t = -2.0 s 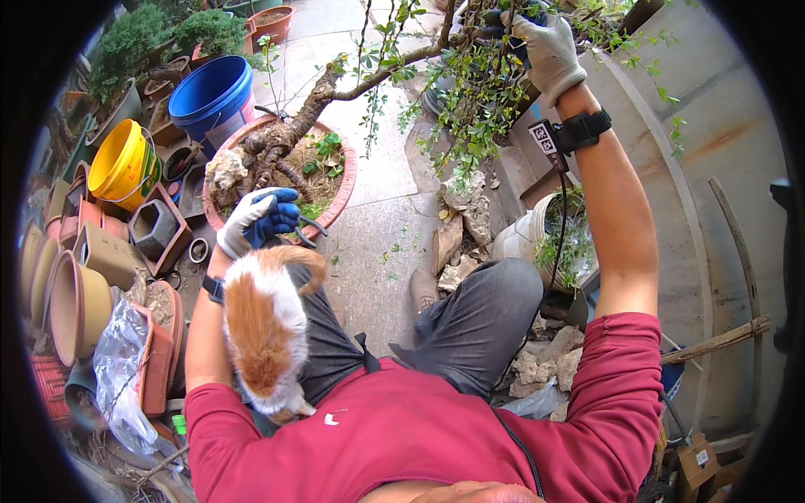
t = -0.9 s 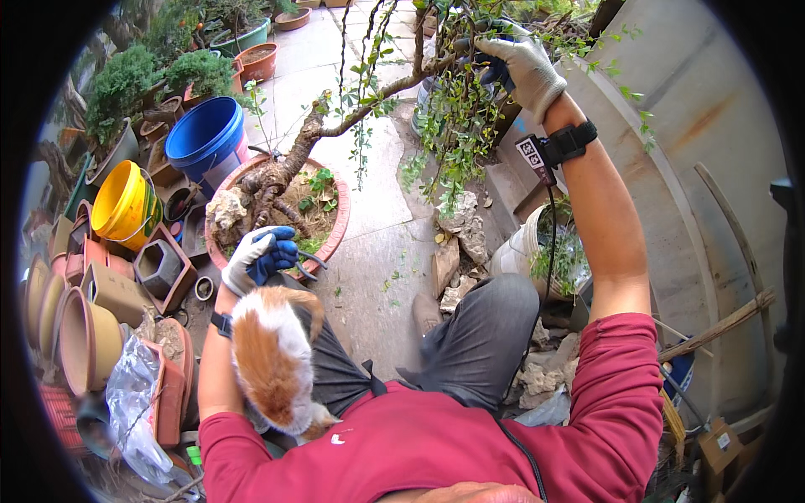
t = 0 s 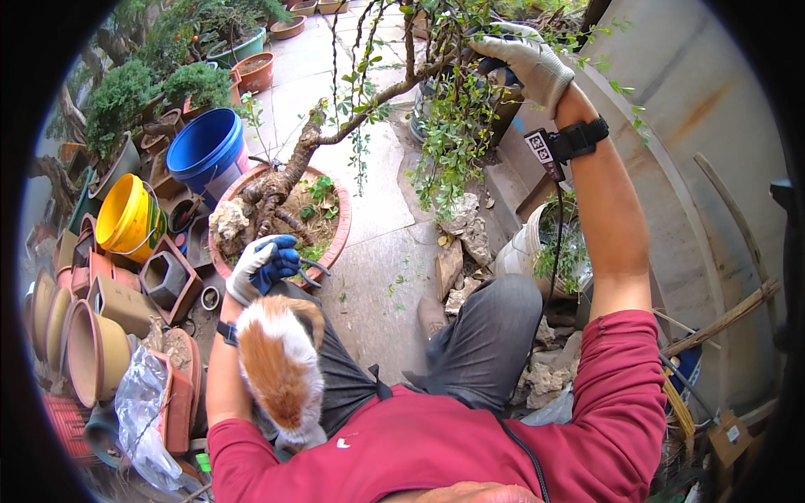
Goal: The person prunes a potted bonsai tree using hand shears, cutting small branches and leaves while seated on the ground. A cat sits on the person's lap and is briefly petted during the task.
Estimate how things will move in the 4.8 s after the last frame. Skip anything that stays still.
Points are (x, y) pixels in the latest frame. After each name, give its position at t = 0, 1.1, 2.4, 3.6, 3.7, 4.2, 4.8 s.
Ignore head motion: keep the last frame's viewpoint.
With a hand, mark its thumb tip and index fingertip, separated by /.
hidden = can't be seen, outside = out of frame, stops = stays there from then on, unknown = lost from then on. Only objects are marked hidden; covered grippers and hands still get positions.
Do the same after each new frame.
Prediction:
right hand: (476, 46)/(474, 45) (462, 54)/(468, 64) (462, 52)/(480, 60) (507, 54)/(500, 50) (501, 55)/(492, 49) (492, 57)/(490, 68) (494, 72)/(484, 61)

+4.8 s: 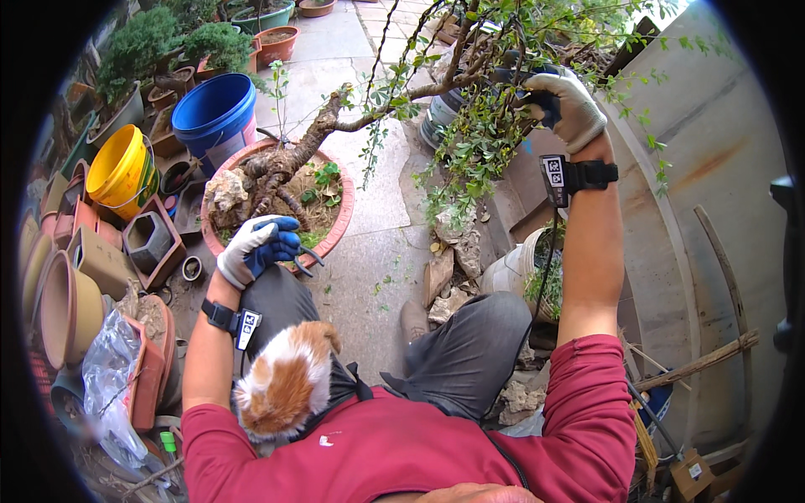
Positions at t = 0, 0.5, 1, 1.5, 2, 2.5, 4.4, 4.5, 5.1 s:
right hand: (532, 95)/(524, 83) (523, 101)/(512, 82) (530, 85)/(521, 86) (533, 77)/(524, 69) (534, 78)/(526, 63) (538, 75)/(527, 58) (530, 78)/(525, 70) (532, 79)/(527, 71) (521, 93)/(499, 76)

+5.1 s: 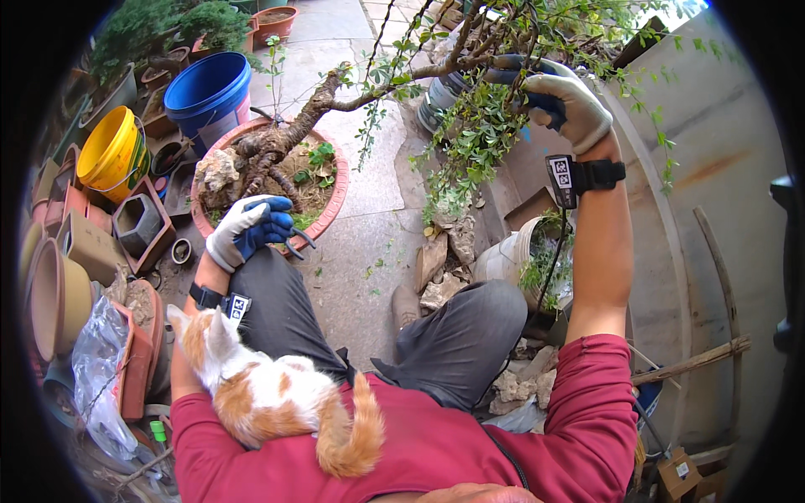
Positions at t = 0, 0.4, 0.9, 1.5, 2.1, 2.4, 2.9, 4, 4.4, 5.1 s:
dark metal pruning shears: (294, 236) (293, 235) (292, 236) (292, 235) (291, 233) (291, 234) (290, 232) (287, 239) (292, 230) (289, 212)
left hand: (265, 205)/(286, 202) (264, 205)/(285, 202) (262, 206)/(284, 202) (256, 208)/(279, 204) (254, 209)/(278, 205) (256, 209)/(278, 205) (255, 207)/(277, 204) (254, 199)/(281, 193) (248, 205)/(271, 200) (273, 198)/(285, 192)
right hand: (528, 79)/(506, 60) (511, 80)/(487, 55) (568, 118)/(565, 97) (449, 95)/(450, 97) (471, 82)/(456, 76) (457, 71)/(440, 64) (461, 85)/(444, 75) (308, 229)/(320, 222) (311, 236)/(317, 232) (309, 229)/(309, 217)

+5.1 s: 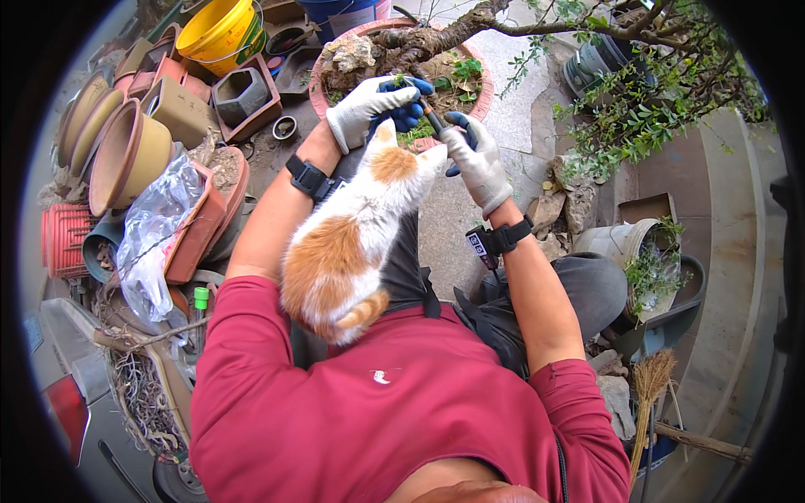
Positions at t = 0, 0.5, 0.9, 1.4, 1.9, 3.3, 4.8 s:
dark metal pruning shears: (428, 111) (455, 112) (428, 140) (424, 125) (628, 109) (623, 105) (617, 198)
left hand: (415, 90)/(428, 89) (400, 77)/(398, 69) (404, 87)/(418, 84) (405, 90)/(415, 94) (405, 95)/(420, 95) (404, 93)/(420, 95) (391, 85)/(408, 83)
right hand: (445, 134)/(447, 123) (458, 154)/(445, 134) (441, 146)/(428, 138) (440, 146)/(438, 135) (590, 108)/(601, 96) (589, 114)/(592, 108) (603, 261)/(607, 243)

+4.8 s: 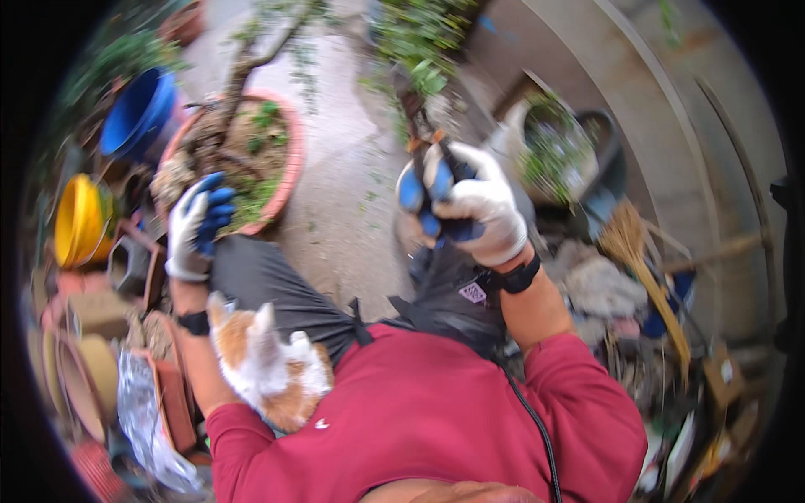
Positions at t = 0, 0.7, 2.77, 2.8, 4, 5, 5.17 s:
dark metal pruning shears: (421, 136) (440, 162) (248, 178) (248, 177) (244, 178) stops
left hand: (202, 192)/(218, 176) (209, 187)/(224, 169) (226, 161)/(237, 173) (227, 161)/(237, 173) (223, 161)/(237, 173) stops
right hand: (452, 202)/(444, 183) (470, 204)/(444, 181) outside outside outside outside outside

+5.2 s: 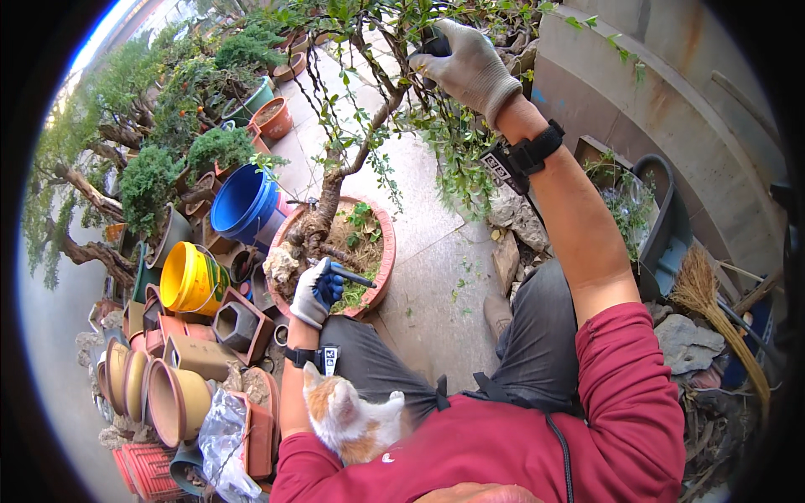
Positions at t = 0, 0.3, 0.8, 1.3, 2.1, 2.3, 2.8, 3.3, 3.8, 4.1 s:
dark metal pruning shears: (345, 273) (344, 272) (343, 272) (344, 272) (344, 269) (345, 270) (349, 269) (360, 272) (383, 272) (456, 231)
left hand: (322, 257)/(336, 267) (322, 257)/(336, 267) (321, 257)/(337, 266) (321, 256)/(337, 265) (323, 255)/(338, 264) (325, 254)/(338, 262) (329, 254)/(341, 264) (345, 257)/(356, 262) (372, 269)/(390, 262) (360, 265)/(383, 258)
right hand: (408, 59)/(422, 42) (423, 77)/(431, 58) (434, 84)/(438, 72) (424, 84)/(438, 75) (443, 96)/(448, 85) (454, 98)/(454, 80) (457, 97)/(460, 82) (397, 269)/(397, 231) (408, 290)/(402, 275) (464, 235)/(446, 227)

